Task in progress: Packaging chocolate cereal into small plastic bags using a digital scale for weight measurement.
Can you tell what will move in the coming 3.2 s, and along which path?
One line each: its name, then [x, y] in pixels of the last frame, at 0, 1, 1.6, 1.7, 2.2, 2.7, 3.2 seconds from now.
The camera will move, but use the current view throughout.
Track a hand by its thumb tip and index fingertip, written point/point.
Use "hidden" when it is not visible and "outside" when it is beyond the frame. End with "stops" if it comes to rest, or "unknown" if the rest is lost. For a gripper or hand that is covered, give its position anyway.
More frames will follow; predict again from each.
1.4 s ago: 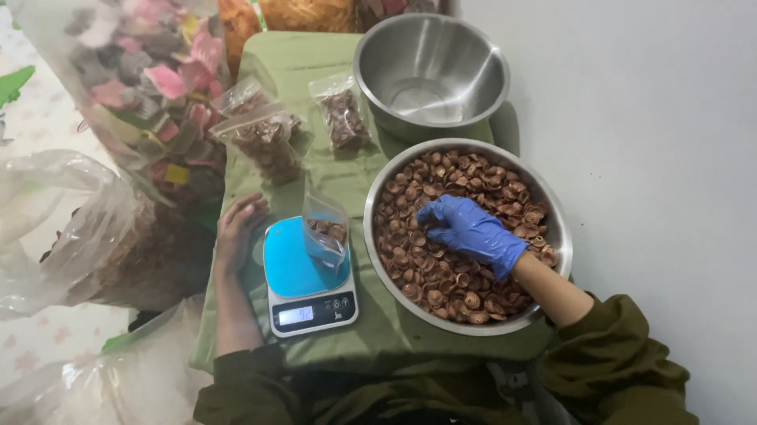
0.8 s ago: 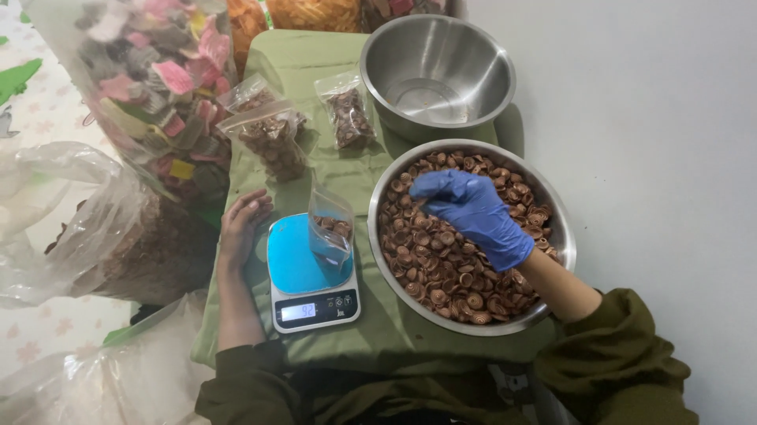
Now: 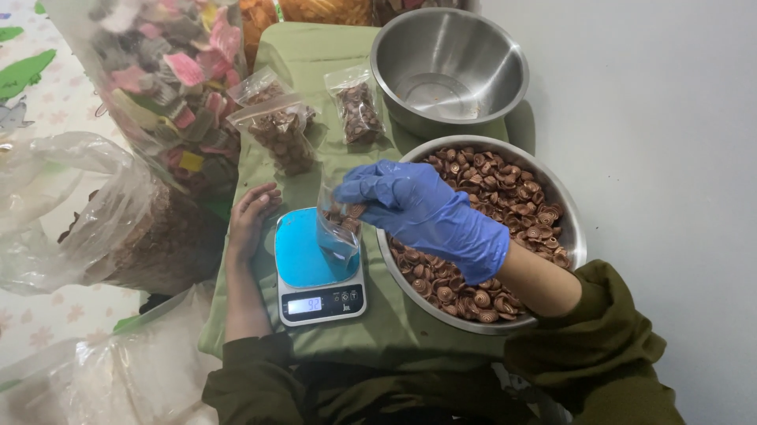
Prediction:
right hand: [348, 210]/[333, 191] [376, 288]/[347, 258] [384, 327]/[363, 315] [395, 286]/[395, 271] [407, 229]/[401, 217] [424, 245]/[417, 229] [429, 241]/[426, 226]

